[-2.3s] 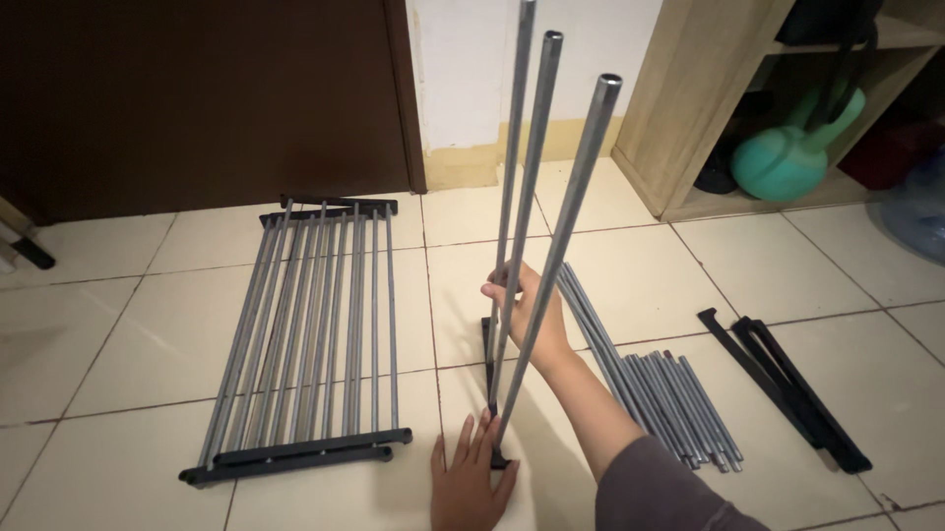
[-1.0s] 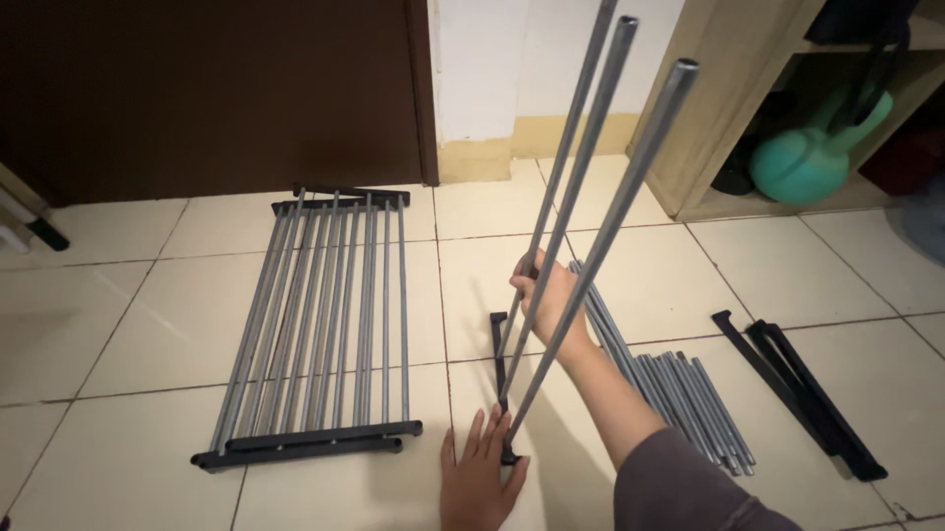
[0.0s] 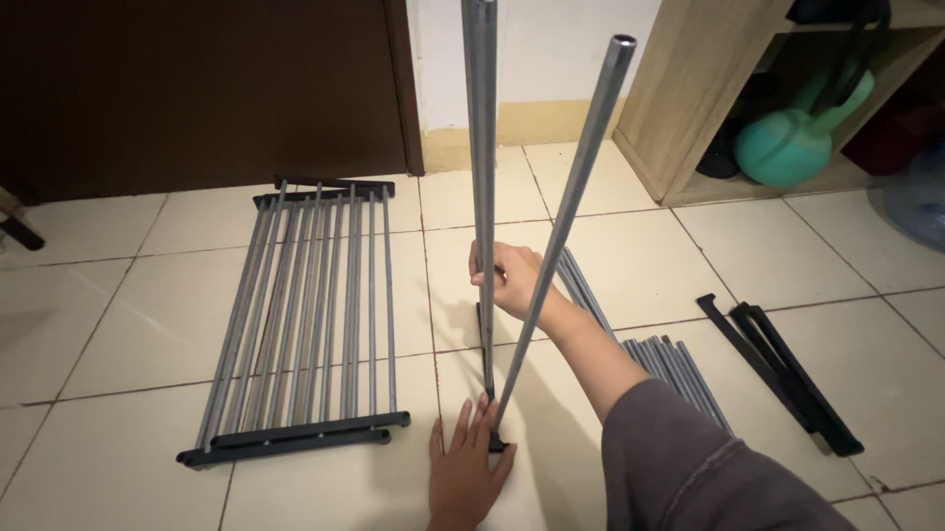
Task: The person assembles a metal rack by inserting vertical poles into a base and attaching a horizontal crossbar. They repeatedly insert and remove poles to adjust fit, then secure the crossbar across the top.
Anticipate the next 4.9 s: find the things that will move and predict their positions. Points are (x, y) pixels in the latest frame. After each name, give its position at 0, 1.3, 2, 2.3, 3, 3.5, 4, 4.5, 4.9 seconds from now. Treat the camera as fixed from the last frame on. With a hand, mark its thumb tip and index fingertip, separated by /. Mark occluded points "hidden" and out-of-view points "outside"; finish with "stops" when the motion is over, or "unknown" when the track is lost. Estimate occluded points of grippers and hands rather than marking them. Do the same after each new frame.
straight gray metal pole: (480, 177) (520, 155) stops
bent gray metal pole: hidden hidden (646, 371) (727, 250) (544, 169) (531, 133) (508, 122) (498, 117) (498, 119)
right hand: (476, 278)/(480, 273) (656, 415)/(665, 405) (682, 425)/(685, 403) (712, 330)/(720, 322) (506, 243)/(519, 218) (500, 256)/(506, 237) (500, 264)/(494, 247) (486, 241)/(495, 237) (488, 237)/(493, 235)

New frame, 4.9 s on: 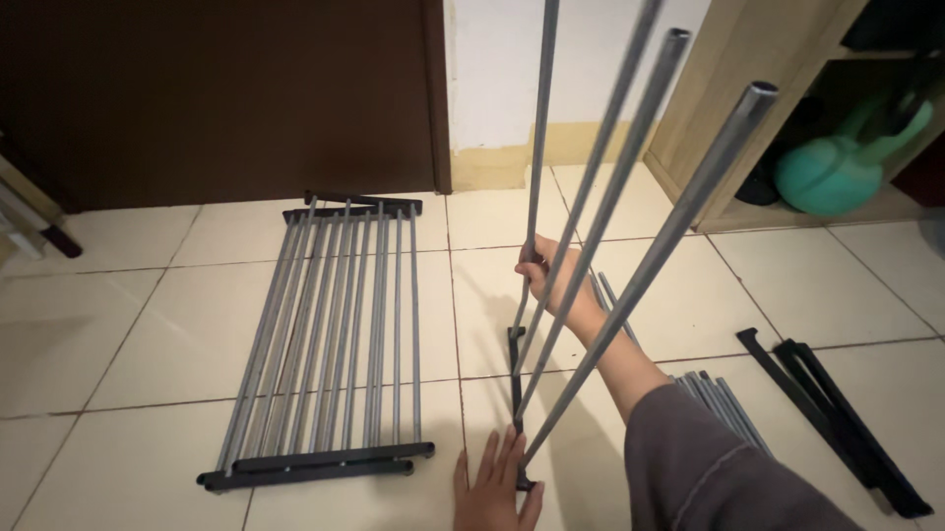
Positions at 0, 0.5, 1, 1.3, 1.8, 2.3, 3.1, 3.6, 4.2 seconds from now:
bent gray metal pole: (539, 148) (552, 147) (505, 164) (507, 164) (540, 152) (544, 155) (568, 151) (562, 166) (551, 165)
right hand: (523, 266)/(528, 264) (528, 260)/(529, 252) (509, 220)/(518, 203) (501, 227)/(519, 209) (530, 206)/(533, 195) (523, 187)/(511, 182) (570, 136)/(584, 147) (576, 128)/(558, 135) (572, 130)/(562, 160)

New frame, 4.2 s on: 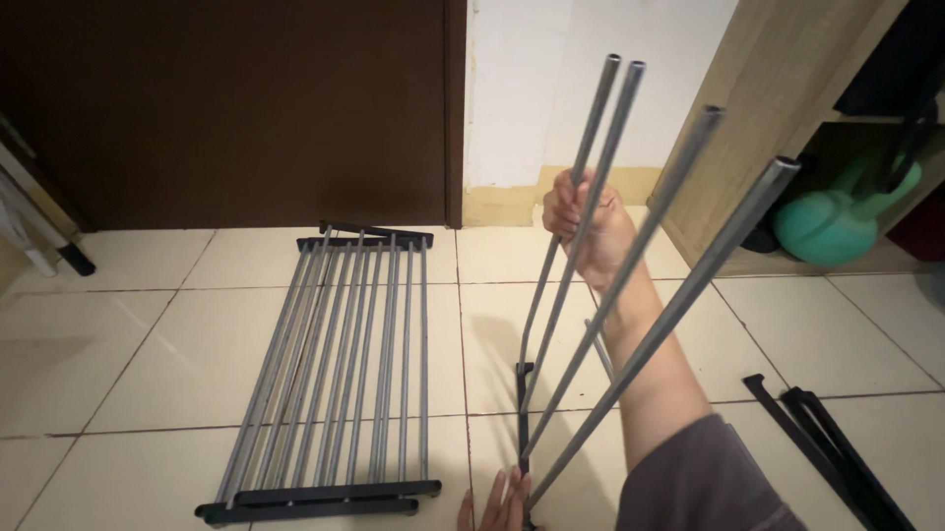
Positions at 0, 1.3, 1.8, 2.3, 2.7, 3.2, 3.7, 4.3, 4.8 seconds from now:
black plastic rack end bar: (523, 441) (525, 445) (526, 444) (526, 444) (527, 431) (529, 443) (531, 452) (533, 492) (536, 496)
straight gray metal pole: (653, 339) (653, 339) (653, 339) (653, 339) (653, 339) (622, 352) (539, 334) (458, 295) (456, 295)
straight gray metal pole: (580, 236) (580, 236) (580, 236) (580, 236) (580, 236) (628, 260) (672, 271) (627, 292) (630, 291)
bent gray metal pole: (565, 211) (591, 215) (592, 208) (586, 211) (619, 216) (653, 227) (699, 254) (743, 292) (752, 297)
left hand: (538, 515)/(521, 473) outside/(520, 478) (535, 530)/(522, 478) (528, 515)/(520, 468) (520, 490)/(518, 456) (510, 505)/(511, 475) (482, 498)/(442, 466) (520, 514)/(487, 482) (509, 508)/(501, 490)
right hand: (586, 181)/(575, 206) (603, 192)/(606, 179) (613, 160)/(597, 181) (598, 174)/(582, 184) (631, 177)/(623, 178) (674, 186)/(645, 190) (730, 216)/(707, 230) (768, 271)/(734, 286) (775, 274)/(748, 298)

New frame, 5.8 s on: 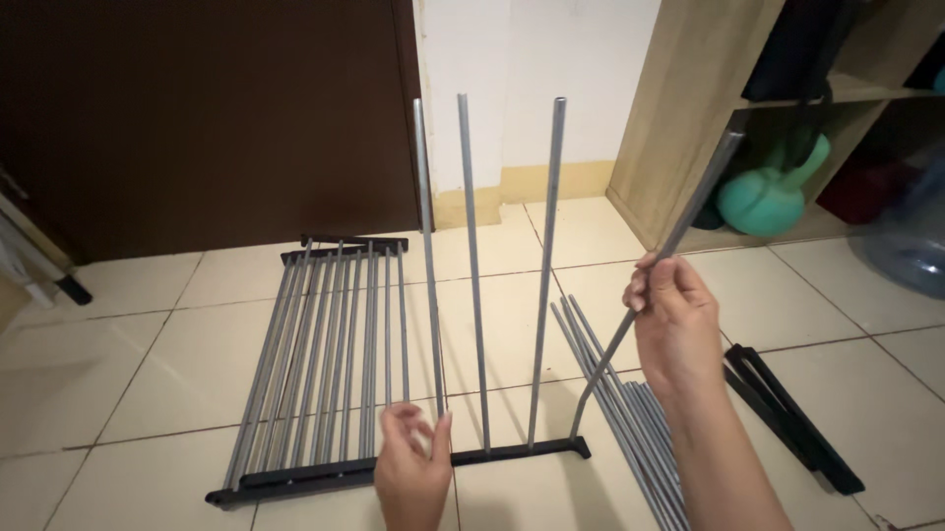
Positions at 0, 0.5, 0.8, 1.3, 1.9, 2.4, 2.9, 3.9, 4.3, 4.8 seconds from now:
black plastic rack end bar: (508, 453) (500, 459) (496, 447) (549, 423) (526, 427) (513, 438) (511, 442) (504, 440) (495, 453) (495, 462)
straight gray metal pole: (431, 280) (418, 296) (418, 291) (444, 319) (447, 308) (422, 312) (411, 309) (448, 313) (439, 323) (441, 320)
straight gray metal pole: (546, 273) (546, 273) (546, 273) (565, 294) (563, 288) (548, 312) stops
bent gray metal pole: (650, 280) (649, 285) (643, 280) (653, 287) (644, 289) (646, 303) stops
black plastic crossbar: (769, 422) (769, 422) (769, 422) (769, 422) (769, 422) (769, 422) (761, 382) (857, 205) outside (861, 71)
left hand: (446, 412)/(418, 402) (436, 347)/(446, 336) (439, 361)/(406, 320) (444, 396)/(459, 387) (444, 395)/(455, 385) (441, 399)/(452, 393) (439, 401)/(447, 395) (448, 388)/(457, 385) (440, 389)/(447, 386) (437, 396)/(444, 392)
right hand: (666, 259)/(643, 265) (666, 252)/(654, 256) (669, 253)/(649, 256) (637, 311)/(619, 297) (616, 334)/(600, 330) (748, 426)/(749, 411) (787, 476)/(812, 449) (866, 219)/(842, 224) (928, 31)/(895, 33) (811, 11)/outside

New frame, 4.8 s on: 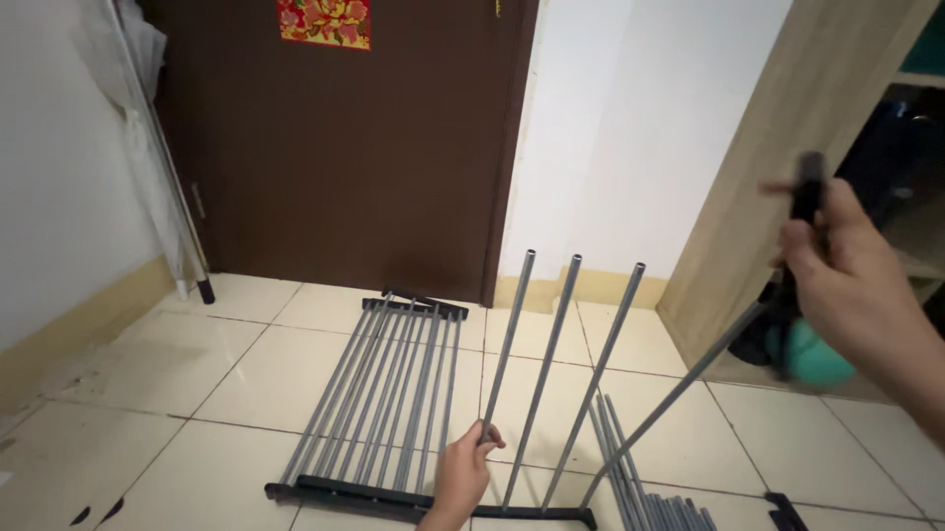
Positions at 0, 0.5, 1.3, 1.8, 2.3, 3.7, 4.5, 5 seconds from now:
black plastic rack end bar: (529, 512) (517, 508) (525, 516) (534, 524) (545, 522) outside (563, 530) (565, 530)
straight gray metal pole: (501, 376) (486, 383) (490, 406) (485, 401) (490, 388) (494, 387) stops
bent gray metal pole: (673, 395) (673, 395) (673, 395) (673, 395) (676, 403) (658, 411) (658, 404) (659, 403)
black plastic crossbar: (794, 265) (642, 260) (658, 280) (638, 256) (652, 264) (653, 270) (655, 264) (656, 263)
left hand: (487, 442)/(493, 439) (480, 445)/(488, 444) (573, 264)/(559, 248) (553, 253)/(536, 256) (539, 233)/(531, 256) stops
right hand: (785, 219)/(771, 190) (586, 256)/(577, 253) (567, 276)/(564, 274) (674, 264)/(687, 252) (746, 268)/(721, 265) (737, 302)/(730, 275) (730, 292)/(740, 265) (723, 284)/(743, 260)

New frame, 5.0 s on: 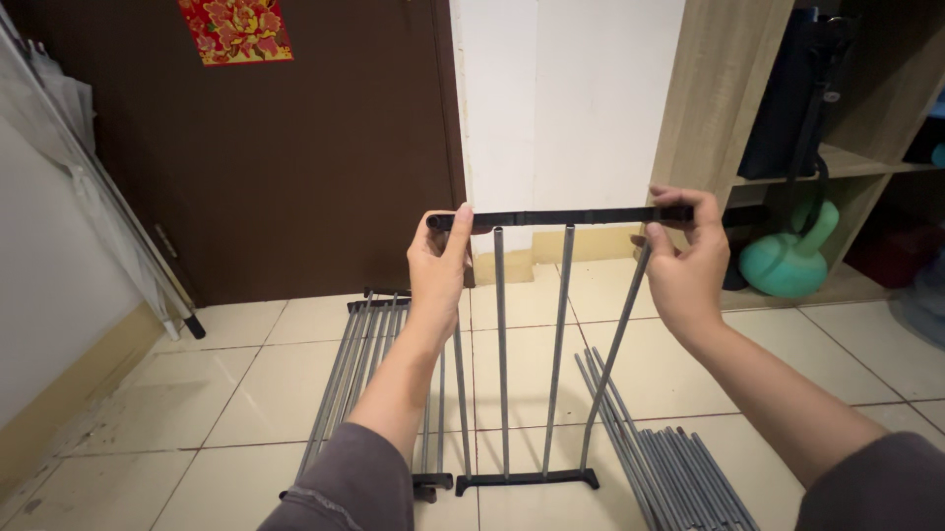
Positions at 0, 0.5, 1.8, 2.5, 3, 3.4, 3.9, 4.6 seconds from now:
straight gray metal pole: (558, 350) (557, 351) (552, 349) (552, 349) (552, 349) (552, 349) (552, 349) (552, 322)
black plastic crossbar: (561, 217) (556, 219) (542, 214) (542, 221) (544, 221) (547, 223) (552, 224) (527, 223)
left hand: (466, 211)/(468, 226) (460, 210)/(464, 223) (446, 207)/(450, 222) (447, 210)/(452, 225) (447, 212)/(451, 224) (448, 213)/(453, 222) (460, 219)/(464, 233) (573, 295)/(544, 269)
right hand: (651, 227)/(663, 201) (568, 251)/(653, 188) (640, 236)/(669, 194) (643, 244)/(665, 209) (643, 247)/(661, 210) (641, 248)/(661, 213) (646, 235)/(668, 220) (641, 233)/(622, 214)

